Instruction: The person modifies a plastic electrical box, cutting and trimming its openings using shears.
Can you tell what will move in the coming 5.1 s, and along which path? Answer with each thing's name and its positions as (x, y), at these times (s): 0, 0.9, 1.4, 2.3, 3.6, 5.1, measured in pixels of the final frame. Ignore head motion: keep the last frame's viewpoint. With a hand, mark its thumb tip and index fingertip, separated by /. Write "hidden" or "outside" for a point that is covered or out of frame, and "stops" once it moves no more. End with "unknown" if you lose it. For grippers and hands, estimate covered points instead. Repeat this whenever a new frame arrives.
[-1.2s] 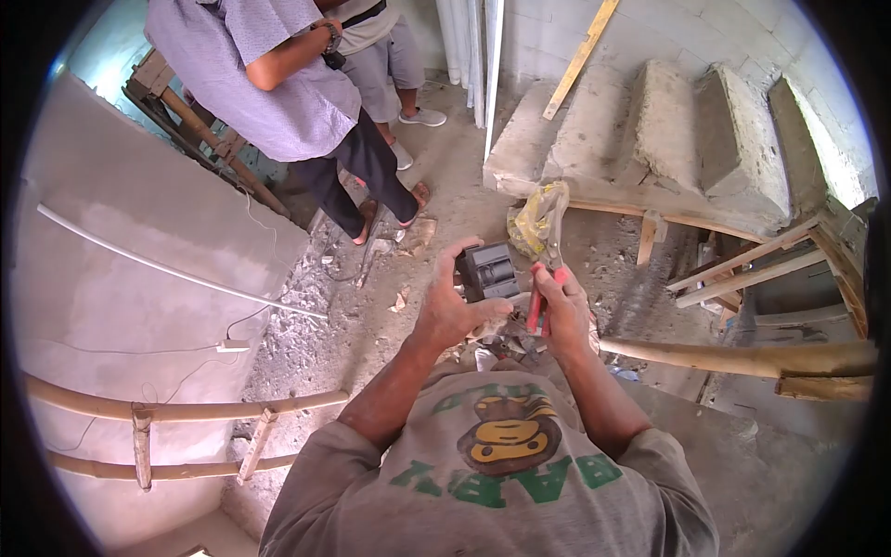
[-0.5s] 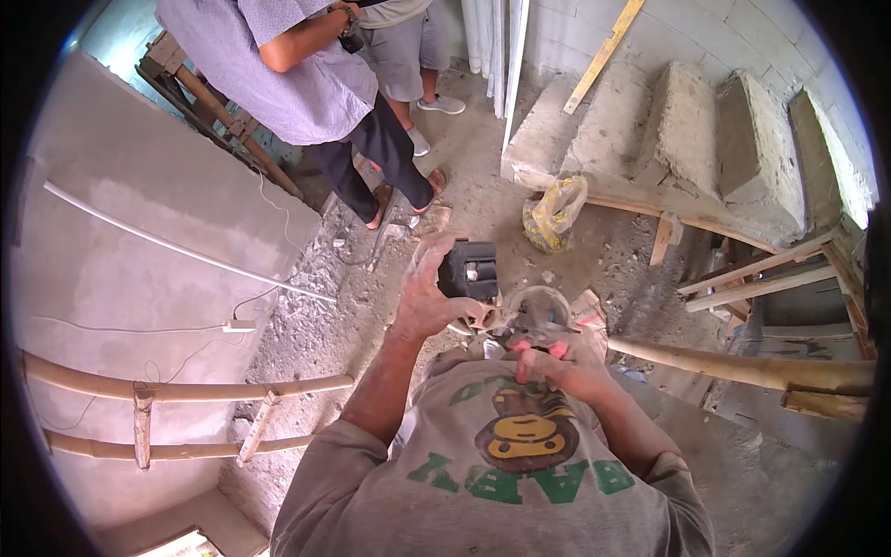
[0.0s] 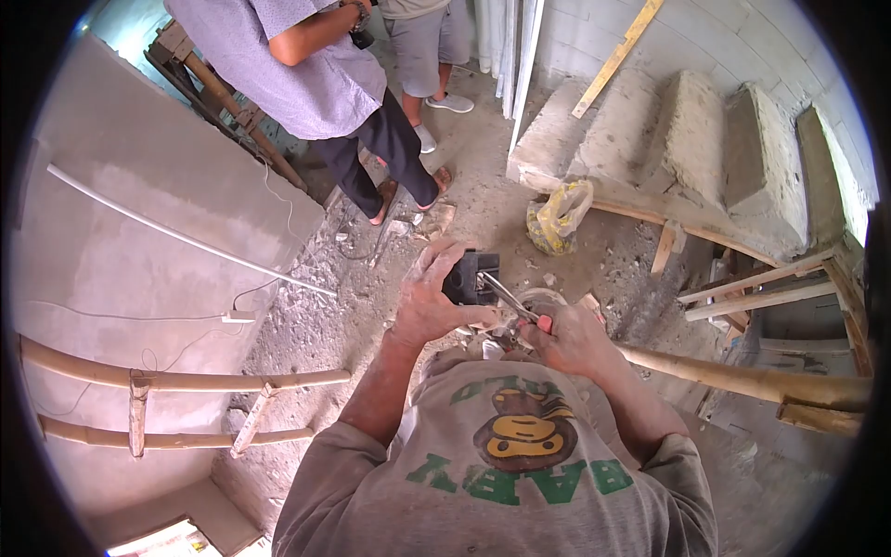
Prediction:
black plastic electrical box: (472, 277) (459, 256) (432, 313) (432, 353) (374, 351) (430, 348)
red-handled shears: (522, 308) (528, 286) (527, 333) (462, 327) (444, 358) (505, 314)
left hand: (492, 318)/(469, 245) (467, 251)/(454, 231) (440, 309)/(417, 287) (424, 355)/(434, 358) (377, 353)/(375, 356) (432, 349)/(429, 352)
right hand: (528, 329)/(536, 327) (526, 303)/(532, 294) (513, 340)/(518, 359) (447, 347)/(454, 348) (432, 370)/(439, 372) (524, 317)/(528, 311)

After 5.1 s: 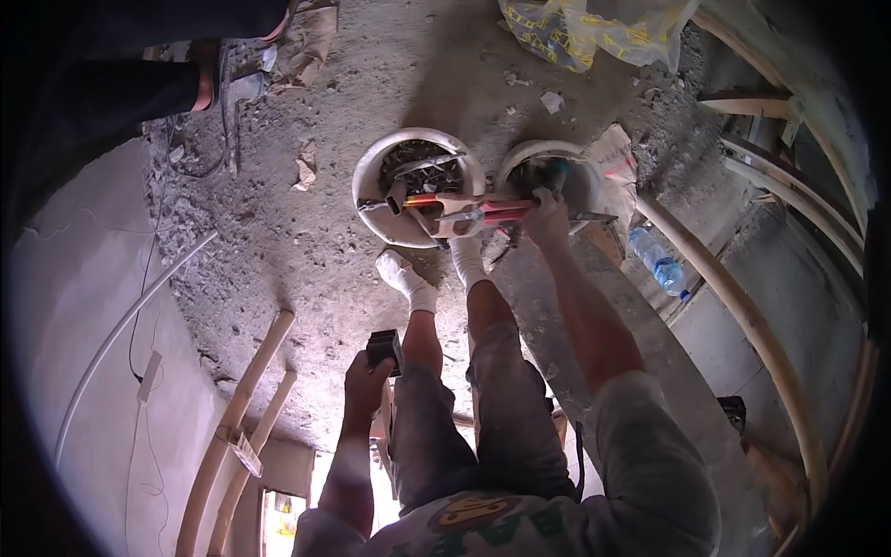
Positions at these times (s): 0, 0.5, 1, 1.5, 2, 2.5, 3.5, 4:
black plastic electrical box: (384, 351) (394, 325) (400, 317) (399, 318) (398, 319) (387, 328) (290, 452) hidden
left hand: (390, 361)/(384, 354) (395, 332)/(392, 328) (403, 323)/(401, 320) (403, 324)/(399, 320) (398, 322)/(397, 320) (389, 330)/(386, 326) (300, 465)/(295, 444) unknown
right hand: (531, 209)/(535, 192) (544, 171)/(546, 168) (528, 160)/(531, 149) (533, 170)/(533, 166) (388, 158)/(401, 160) (401, 164)/(399, 151) (401, 326)/(400, 307) outside

